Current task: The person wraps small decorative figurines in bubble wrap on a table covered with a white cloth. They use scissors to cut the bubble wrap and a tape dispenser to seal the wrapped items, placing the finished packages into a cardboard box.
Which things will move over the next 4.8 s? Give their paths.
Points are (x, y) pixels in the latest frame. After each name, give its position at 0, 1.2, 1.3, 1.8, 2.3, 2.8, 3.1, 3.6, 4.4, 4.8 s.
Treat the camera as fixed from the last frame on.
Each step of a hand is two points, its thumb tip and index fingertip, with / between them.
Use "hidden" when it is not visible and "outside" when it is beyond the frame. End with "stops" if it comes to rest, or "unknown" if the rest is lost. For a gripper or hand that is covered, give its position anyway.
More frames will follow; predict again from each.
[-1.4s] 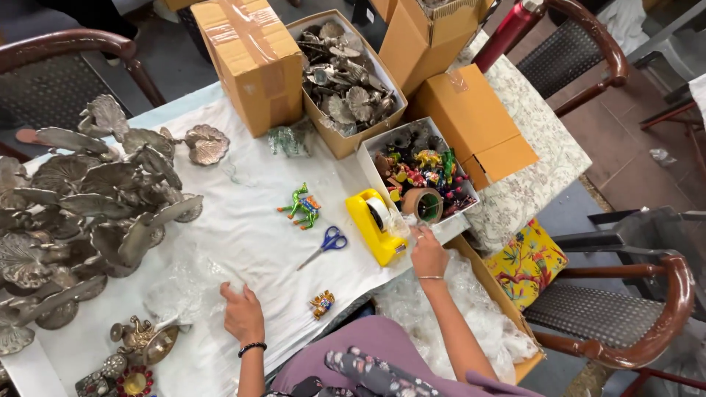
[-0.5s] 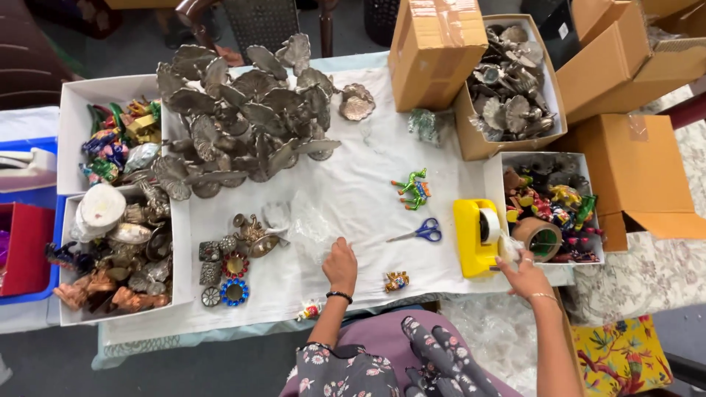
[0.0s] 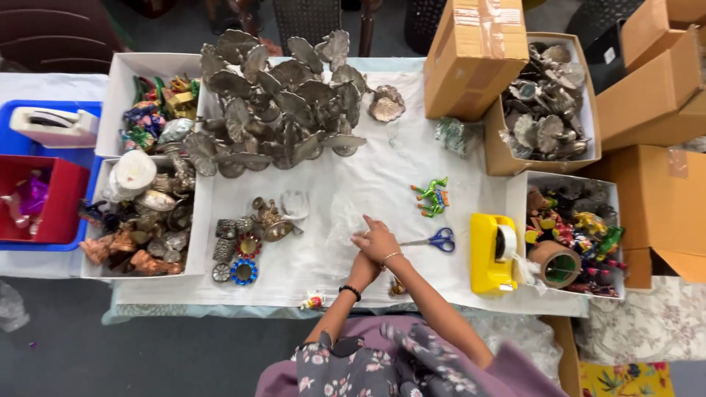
green camel figurine: (431, 197) (431, 197) (431, 197) (431, 197) (431, 197) (431, 197) (431, 197) (431, 197) (371, 190) (366, 199)
smaller clear bubble wrap sheet: (355, 221) (358, 179) (355, 177) (344, 156) (341, 176) (345, 194) (340, 198) (344, 210) stops
left hand: (380, 258)/(380, 252) (337, 192)/(341, 189) (339, 189)/(337, 185) (361, 228)/(365, 225) (369, 247)/(371, 238) (346, 232)/(322, 213) (319, 232)/(317, 219) (373, 253)/(358, 213) (376, 223)/(370, 197) (377, 238)/(352, 194)
right hand: (355, 240)/(358, 237) (393, 204)/(384, 183) (393, 206)/(381, 185) (381, 215)/(381, 178) (372, 216)/(376, 184) (373, 235)/(364, 208) (373, 237)/(368, 205) (393, 237)/(396, 215) (386, 194)/(358, 186) (361, 221)/(368, 191)

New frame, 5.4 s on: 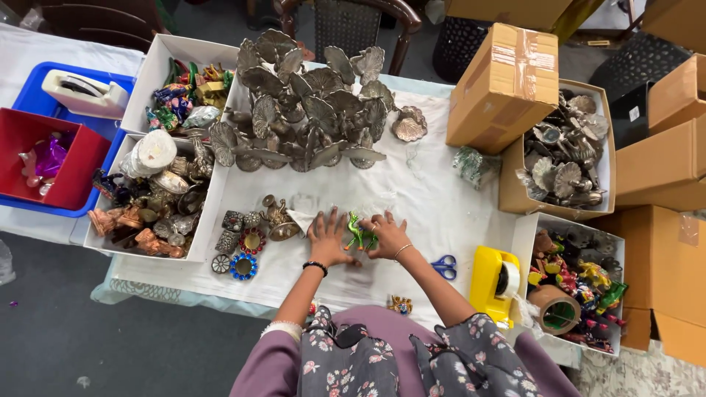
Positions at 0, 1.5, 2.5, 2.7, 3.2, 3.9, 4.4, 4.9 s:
green camel figurine: (360, 233) (453, 216) (452, 207) stops
smaller clear bubble wrap sheet: (351, 229) (351, 229) (560, 210) (558, 199) (553, 215) stops
larger clear bubble wrap sheet: hidden hidden hidden hidden hidden hidden (489, 372) (469, 296)
left hand: (358, 264)/(345, 213) (356, 264)/(357, 245) (378, 242)/(377, 234) (378, 254)/(379, 251) (377, 255)/(377, 254) outside/(478, 386) (484, 382)/(498, 350) (474, 292)/(485, 291)
right hand: (366, 256)/(361, 223) (442, 213)/(457, 210) (531, 236)/(545, 224) (546, 215)/(559, 206) (563, 252)/(571, 244) (493, 386)/(495, 381) (494, 378)/(495, 368) (431, 357)/(424, 346)

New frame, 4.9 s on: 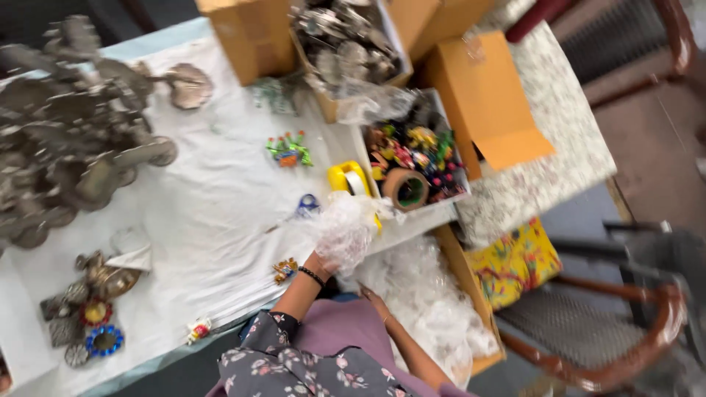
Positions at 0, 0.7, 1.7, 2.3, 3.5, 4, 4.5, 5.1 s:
larger clear bubble wrap sheet: (346, 229) (224, 201) (187, 201) (235, 201) (222, 195) (207, 204) (212, 187) (224, 196)
left hand: (347, 224)/(359, 215) (238, 201)/(223, 206) (202, 230)/(190, 233) (179, 241)/(166, 246) (231, 234)/(223, 206) (235, 225)/(234, 208) (221, 235)/(198, 211) (246, 251)/(226, 221)
right hand: (361, 288)/(356, 280) (377, 260)/(380, 259) (230, 198)/(259, 166) (276, 193)/(279, 188) (267, 167)/(266, 153) (234, 154)/(234, 155) (269, 179)/(257, 164) (271, 170)/(254, 167)

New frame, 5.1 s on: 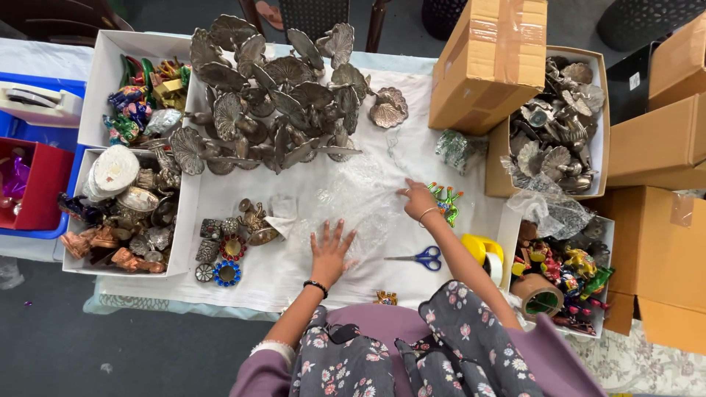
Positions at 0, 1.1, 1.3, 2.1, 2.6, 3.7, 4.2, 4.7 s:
green camel figurine: (445, 204) (358, 223) (356, 222) (367, 219) stops
larger clear bubble wrap sheet: (362, 204) (344, 219) (349, 214) (359, 213) (367, 204) (369, 199) (370, 207) (367, 205)
left hand: (358, 261)/(356, 228) (390, 258)/(391, 231) (393, 255)/(388, 231) (318, 247)/(322, 232) (327, 194)/(324, 201) (367, 200)/(372, 199) (374, 187)/(400, 159) (354, 192)/(364, 184)
right hand: (408, 201)/(394, 191) (364, 241)/(361, 216) (363, 240)/(356, 218) (398, 256)/(397, 244) (404, 218)/(405, 228) (373, 206)/(386, 180) (384, 196)/(378, 187) (387, 194)/(378, 187)

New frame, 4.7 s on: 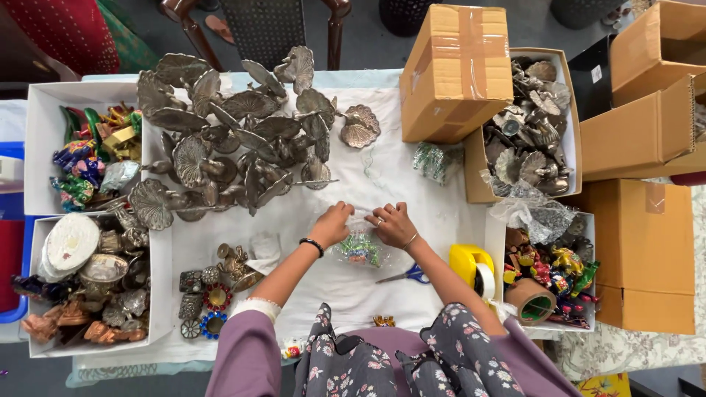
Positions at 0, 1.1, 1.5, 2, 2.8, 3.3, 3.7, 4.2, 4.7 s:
larger clear bubble wrap sheet: (357, 237) (358, 249) (355, 248) (357, 248) (363, 240) (376, 245) (374, 238) stops
left hand: (342, 223)/(351, 214) (340, 249)/(346, 244) (345, 238)/(345, 225) (337, 243)/(342, 242) (347, 257)/(348, 253) (350, 249)/(354, 247) (347, 244)/(350, 244) stops
right hand: (377, 224)/(367, 218) (372, 240)/(365, 241) (373, 240)/(366, 238) (371, 236)/(371, 238) (487, 306)/(489, 301) (491, 305)/(498, 306) (484, 308)/(490, 305) (486, 318)/(499, 317) (483, 317)/(495, 317)

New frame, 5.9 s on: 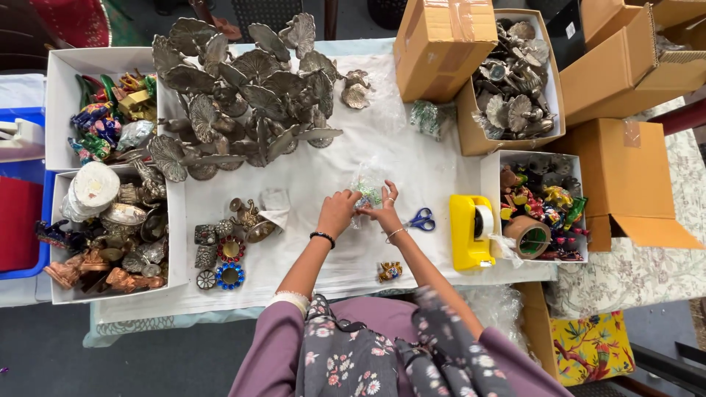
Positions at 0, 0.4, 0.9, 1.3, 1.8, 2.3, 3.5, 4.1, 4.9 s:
green camel figurine: (367, 196) (366, 196) (366, 197) (366, 197) (357, 196) (361, 192) (352, 194) (362, 201) (355, 202)
larger clear bubble wrap sheet: (367, 190) (366, 191) (361, 196) (363, 204) (357, 209) (358, 200) (349, 191) (364, 205) (353, 206)
left hand: (355, 212)/(357, 198) (350, 216)/(359, 206) (343, 220)/(338, 200) (341, 228)/(333, 225) (333, 240)/(346, 221) (342, 239)/(354, 223) (352, 208)/(342, 202) (356, 205)/(355, 199) (348, 204)/(324, 199)
right hand: (361, 211)/(387, 178) (379, 209)/(381, 190) (395, 219)/(391, 208) (353, 245)/(349, 224) (377, 238)/(361, 226) (369, 217)/(374, 214) (360, 209)/(361, 198) (447, 241)/(448, 241) (434, 241)/(433, 239)

